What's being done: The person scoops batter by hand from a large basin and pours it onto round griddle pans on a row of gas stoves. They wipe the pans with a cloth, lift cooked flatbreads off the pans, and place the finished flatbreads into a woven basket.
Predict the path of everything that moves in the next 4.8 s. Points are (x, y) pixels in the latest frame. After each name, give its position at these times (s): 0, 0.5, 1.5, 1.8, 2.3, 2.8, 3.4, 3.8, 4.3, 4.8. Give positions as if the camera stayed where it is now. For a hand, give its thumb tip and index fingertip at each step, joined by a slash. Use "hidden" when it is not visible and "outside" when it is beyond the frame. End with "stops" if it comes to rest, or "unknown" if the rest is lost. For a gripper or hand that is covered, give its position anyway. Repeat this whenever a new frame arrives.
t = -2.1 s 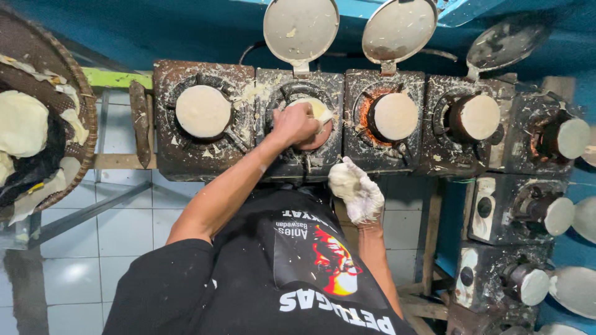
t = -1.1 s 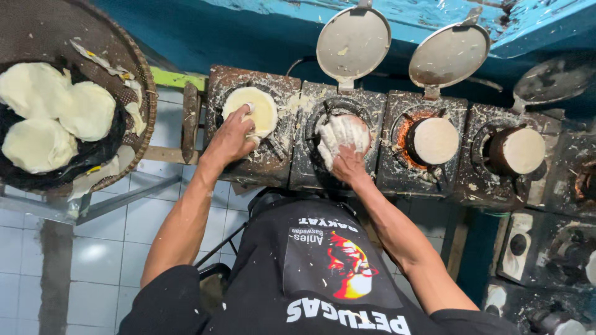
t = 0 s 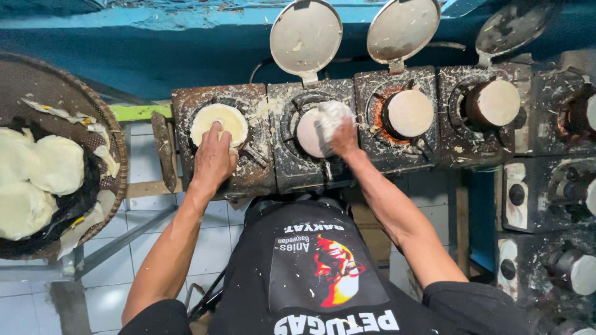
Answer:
white lump of sticky dough: (332, 121) (317, 132) (380, 132) (332, 158) (281, 170) (232, 195) (232, 125) (234, 128) (218, 137) (233, 128)
thin round flatbread stack: (219, 127) (220, 128) (218, 126) (173, 118) (58, 163) (60, 166) (62, 171) stops
left hand: (230, 154)/(228, 138) (227, 165)/(227, 139) (231, 147)/(226, 141) (155, 134)/(163, 126) (34, 188)/(53, 176) (46, 197)/(48, 191) (105, 188)/(75, 172) (143, 166)/(170, 154) (158, 146)/(191, 138) (165, 148)/(197, 142)
right hand: (311, 129)/(313, 115) (332, 110)/(325, 99) (389, 111)/(369, 115) (351, 140)/(329, 132) (292, 151)/(273, 143) (241, 174)/(224, 165) (223, 142)/(227, 118) (230, 139)/(228, 119) (208, 143)/(206, 119) (210, 122)/(221, 105)

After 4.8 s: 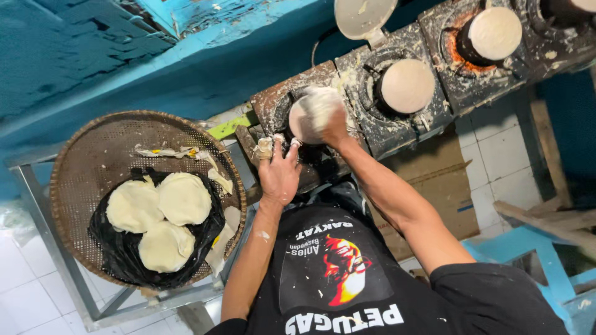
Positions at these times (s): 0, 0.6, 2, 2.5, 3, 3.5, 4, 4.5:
white lump of sticky dough: (321, 106) (346, 110) outside outside outside outside outside outside
left hand: (263, 148)/(281, 135) (258, 156)/(273, 143) outside outside outside outside outside outside
right hand: (300, 107)/(303, 88) (361, 82)/(335, 80) outside outside outside outside outside outside

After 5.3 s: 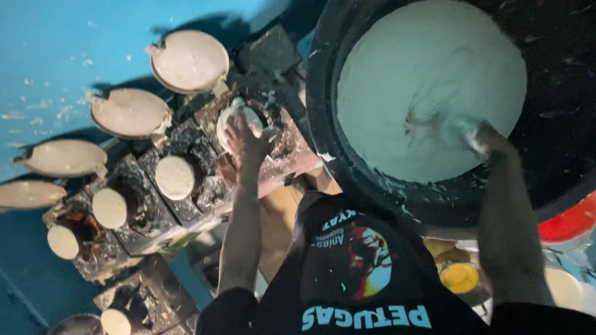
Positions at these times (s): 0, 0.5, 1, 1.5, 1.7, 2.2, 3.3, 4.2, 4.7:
white lump of sticky dough: (463, 133) (456, 117) (528, 78) (450, 122) (447, 102) (246, 124) (246, 132) (262, 110) (269, 156)
thin round flatbread stack: (239, 128) (240, 129) (241, 131) (253, 125) (196, 150) (180, 175) (179, 173) (177, 174) (173, 176)
left hand: (269, 130)/(237, 106) (238, 129)/(218, 116) (221, 125)/(207, 112) (253, 141)/(243, 132) (180, 168)/(164, 154) (173, 186)/(151, 181) (191, 177)/(184, 172) (204, 169)/(183, 169) (202, 166)/(176, 171)
right hand: (468, 114)/(466, 112) (462, 106)/(461, 106) (534, 62)/(524, 52) (469, 94)/(464, 84) (454, 88)/(451, 70) (246, 130)/(237, 124) (237, 155)/(240, 146) (269, 88)/(259, 95) (270, 123)/(251, 150)

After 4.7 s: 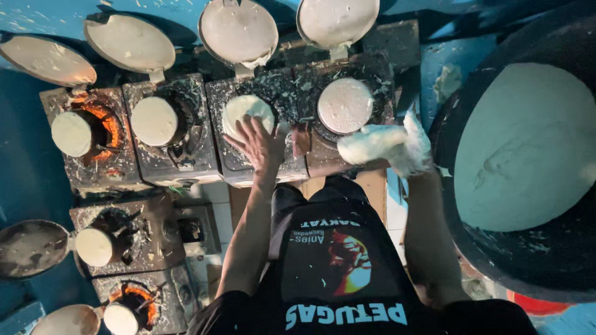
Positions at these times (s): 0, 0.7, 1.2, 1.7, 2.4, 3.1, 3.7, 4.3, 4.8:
white lump of sticky dough: (384, 146) (311, 200) (295, 182) (262, 104) (266, 127) (248, 117) (290, 103) (282, 122) (176, 117)
thin round flatbread stack: (248, 118) (258, 119) (236, 99) (164, 117) (170, 117) (169, 117) (157, 116) (152, 111) (31, 219)
left hand: (282, 122)/(253, 115) (249, 148)/(261, 127) (217, 113)/(217, 104) (158, 138)/(159, 124) (159, 135)/(159, 118) (170, 125)/(169, 122) (175, 114)/(152, 108) (163, 124)/(143, 111) (42, 241)/(24, 238)
right hand: (405, 115)/(365, 131) (327, 192)/(311, 179) (315, 174)/(299, 160) (254, 118)/(252, 107) (264, 146)/(267, 133) (254, 135)/(254, 120) (310, 80)/(283, 85) (281, 101)/(264, 105) (168, 118)/(167, 111)

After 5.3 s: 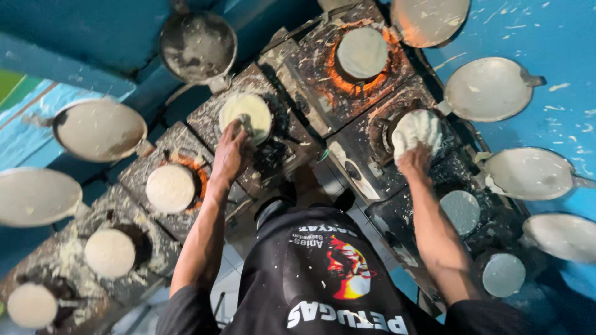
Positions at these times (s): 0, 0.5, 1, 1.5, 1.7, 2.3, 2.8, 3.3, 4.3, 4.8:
white lump of sticky dough: (416, 133) (426, 136) (439, 144) (476, 170) (450, 158) (484, 192) (399, 85) (361, 53) (355, 56) (446, 14)
thin round flatbread: (362, 52) (362, 52) (362, 52) (362, 52) (362, 52) (370, 45) (239, 109) (243, 119) stops
left hand: (250, 147)/(249, 130) (251, 158)/(247, 133) (249, 139)/(237, 116) (276, 120)/(273, 101) (331, 94)/(342, 74) (366, 42)/(371, 33) (246, 128)/(241, 106) (258, 140)/(254, 126) (275, 131)/(251, 117) (279, 126)/(253, 117)
right hand: (395, 138)/(403, 126) (409, 142)/(419, 133) (428, 137)/(439, 130) (471, 163)/(485, 164) (453, 147)/(446, 145) (524, 189)/(502, 169) (396, 69)/(392, 68) (348, 66)/(355, 67) (326, 80)/(330, 80) outside

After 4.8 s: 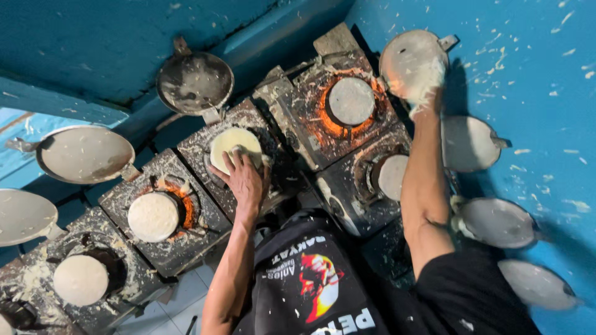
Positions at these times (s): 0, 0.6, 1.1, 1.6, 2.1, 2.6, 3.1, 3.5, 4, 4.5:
white lump of sticky dough: (426, 79) (400, 97) (301, 152) (234, 157) (231, 157) (225, 157) (238, 134) (268, 137) (246, 223) (130, 215)
thin round flatbread stack: (236, 152) (236, 153) (163, 157) (157, 209) (156, 205) (156, 207) (157, 207) (158, 207) (131, 206) (80, 275)
thin round flatbread: (236, 152) (236, 152) (158, 160) (150, 213) (148, 210) (151, 210) (153, 210) (154, 210) (123, 211) (69, 283)
left hand: (268, 162)/(244, 152) (265, 162)/(244, 150) (149, 177)/(145, 168) (167, 235)/(158, 222) (168, 222)/(153, 209) (175, 232)/(157, 210) (174, 233)/(157, 215) (174, 238)/(159, 216) (116, 228)/(111, 216) (85, 299)/(79, 288)
right hand: (435, 60)/(413, 60) (426, 69)/(402, 64) (294, 143)/(286, 139) (221, 177)/(213, 159) (211, 178)/(212, 154) (202, 156)/(202, 136) (235, 113)/(217, 112) (275, 104)/(254, 110) (237, 195)/(223, 212) (117, 227)/(110, 215)

